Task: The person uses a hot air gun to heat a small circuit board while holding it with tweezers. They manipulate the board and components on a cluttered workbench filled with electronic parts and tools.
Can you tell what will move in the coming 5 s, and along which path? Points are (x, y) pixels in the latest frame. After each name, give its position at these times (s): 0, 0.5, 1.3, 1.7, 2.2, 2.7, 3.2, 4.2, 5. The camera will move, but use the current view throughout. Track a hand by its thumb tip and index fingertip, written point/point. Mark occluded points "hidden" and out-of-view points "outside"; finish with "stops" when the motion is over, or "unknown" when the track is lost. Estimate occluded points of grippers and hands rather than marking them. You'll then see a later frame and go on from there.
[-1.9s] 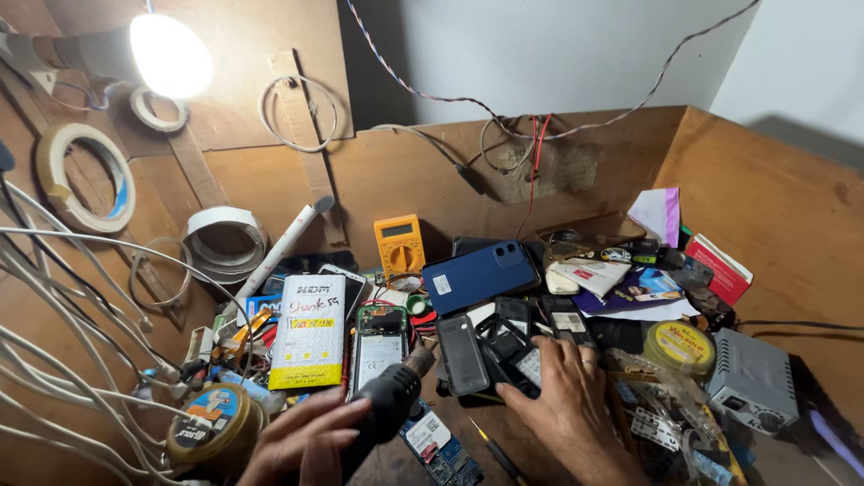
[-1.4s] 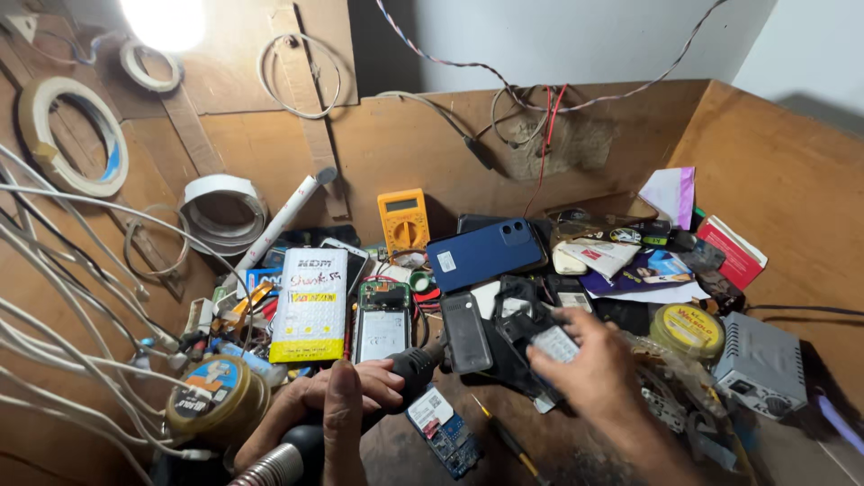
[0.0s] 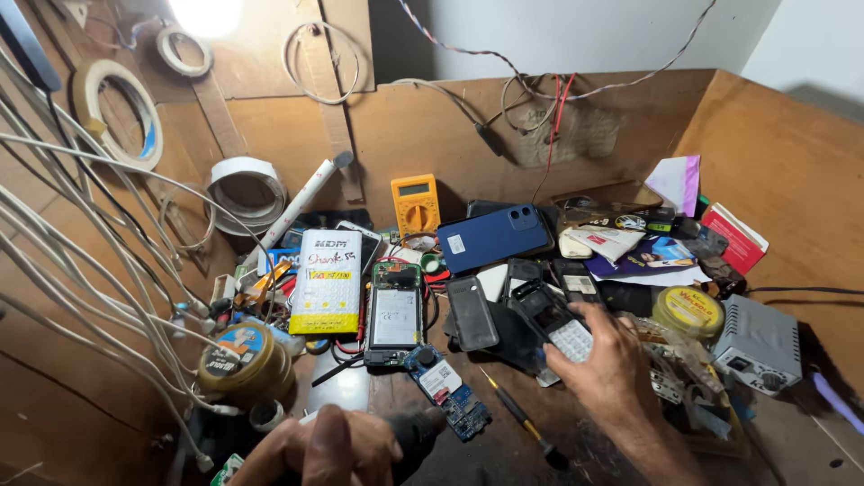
hot air gun with red hose: (402, 443) outside outside (322, 483) (250, 478) (354, 425) (407, 416) (427, 419) (424, 424)
black keypad phone housing: (556, 324) (542, 331) (542, 331) (542, 331) (542, 331) (542, 331) (542, 331) (605, 274) (586, 286)
left hand: (321, 396)/(350, 465) (356, 387)/(366, 471) (387, 400)/(389, 461) (381, 387)/(412, 418) (290, 378)/(313, 443) (284, 420)/(320, 474) (317, 414)/(322, 432) (342, 402)/(362, 444) (344, 398)/(360, 425)
right hand: (551, 349)/(576, 308) (512, 386)/(531, 333) outside/(396, 401) (424, 454)/(429, 395) (515, 412)/(532, 394) (520, 385)/(539, 368) (594, 328)/(606, 319) (598, 304)/(624, 266) (531, 324)/(548, 291)

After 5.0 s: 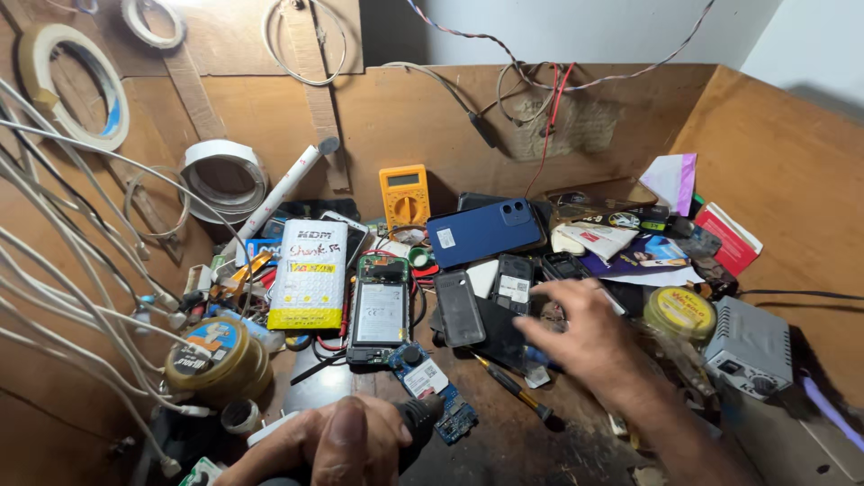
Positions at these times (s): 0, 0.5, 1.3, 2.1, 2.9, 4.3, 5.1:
hot air gun with red hose: (409, 425) (395, 430) (402, 432) (394, 430) (376, 440) (339, 440) (222, 454)
dark phone back covers: (459, 309) (451, 297) (493, 319) (574, 282) (573, 292) stops
small blue circuit board: (435, 392) (435, 392) (435, 392) (435, 392) (435, 392) (419, 390) (413, 419)
left hand: (325, 397)/(342, 426) (327, 400)/(352, 468) (313, 427)/(348, 441) (325, 402)/(345, 460) (299, 410)/(317, 465) (256, 402)/(279, 463) (282, 349)/(304, 433)
right hand: (520, 322)/(538, 289) (436, 324)/(474, 293) (513, 366)/(519, 305) (577, 316)/(599, 266) (487, 338)/(489, 326) (414, 428)/(453, 365) (547, 300)/(523, 308)

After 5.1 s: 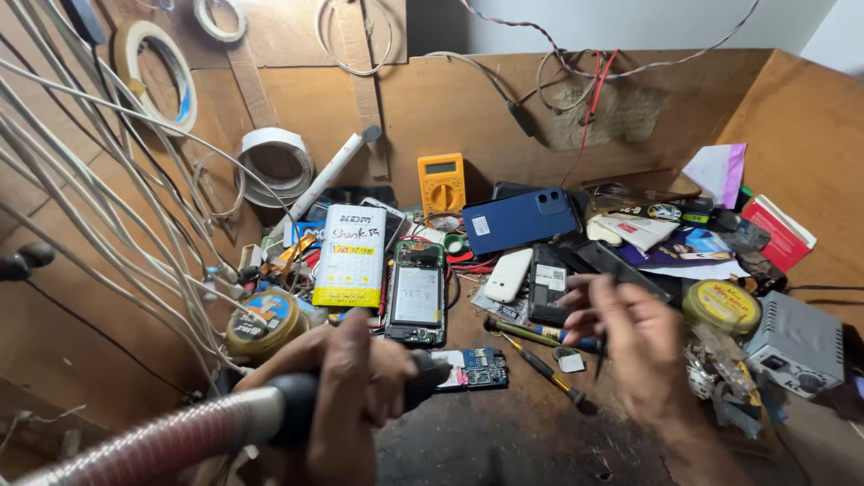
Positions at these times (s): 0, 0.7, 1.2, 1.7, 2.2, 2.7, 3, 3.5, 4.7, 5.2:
hot air gun with red hose: (304, 405) (409, 304) (434, 298) (421, 300) (416, 304) (434, 291) (447, 286) (424, 268) (451, 256) (459, 261)
black tweezers: (603, 337) (597, 350) (593, 347) (555, 347) (591, 349) (585, 361) (590, 364) (570, 391) (573, 348) (571, 355)
left hand: (355, 317)/(372, 394) (469, 255)/(455, 307) (487, 257)/(486, 302) (475, 256)/(466, 307) (472, 257)/(464, 311) (485, 253)/(484, 302) (498, 251)/(490, 303) (476, 235)/(464, 286) (495, 232)/(488, 271) (502, 239)/(495, 278)
right hand: (599, 291)/(573, 299) (594, 353)/(588, 340) (580, 347)/(569, 346) (542, 356)/(536, 348) (582, 348)/(573, 343) (554, 371)/(554, 355) (558, 366)/(556, 349) (542, 406)/(537, 394) (546, 361)/(544, 354) (546, 368)/(544, 360)

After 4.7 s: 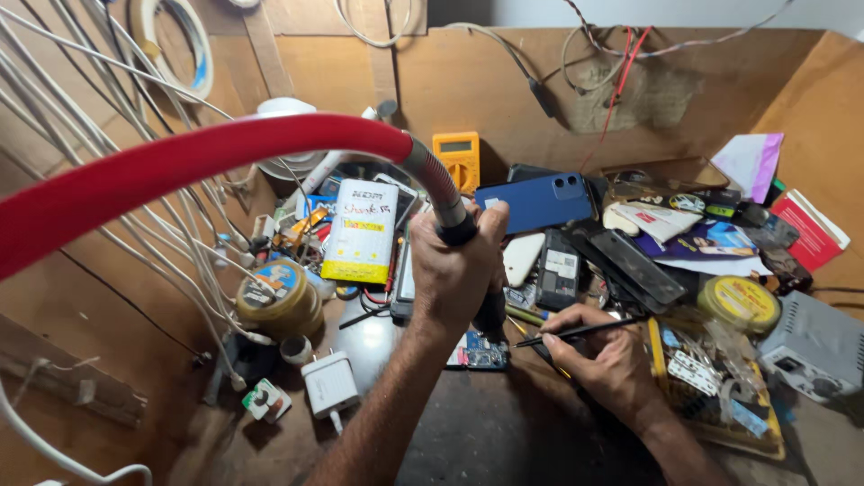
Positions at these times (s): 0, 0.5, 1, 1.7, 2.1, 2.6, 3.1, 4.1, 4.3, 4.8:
hot air gun with red hose: (458, 229) (465, 235) (469, 236) (470, 236) (467, 236) (472, 240) (470, 240) (466, 234) (467, 233) (471, 238)
left hand: (504, 207)/(494, 247) (510, 215)/(501, 254) (515, 213)/(507, 255) (514, 214)/(508, 255) (513, 214)/(505, 256) (517, 218)/(507, 262) (516, 217)/(504, 262) (514, 213)/(503, 253) (514, 210)/(501, 251) (518, 216)/(503, 262)

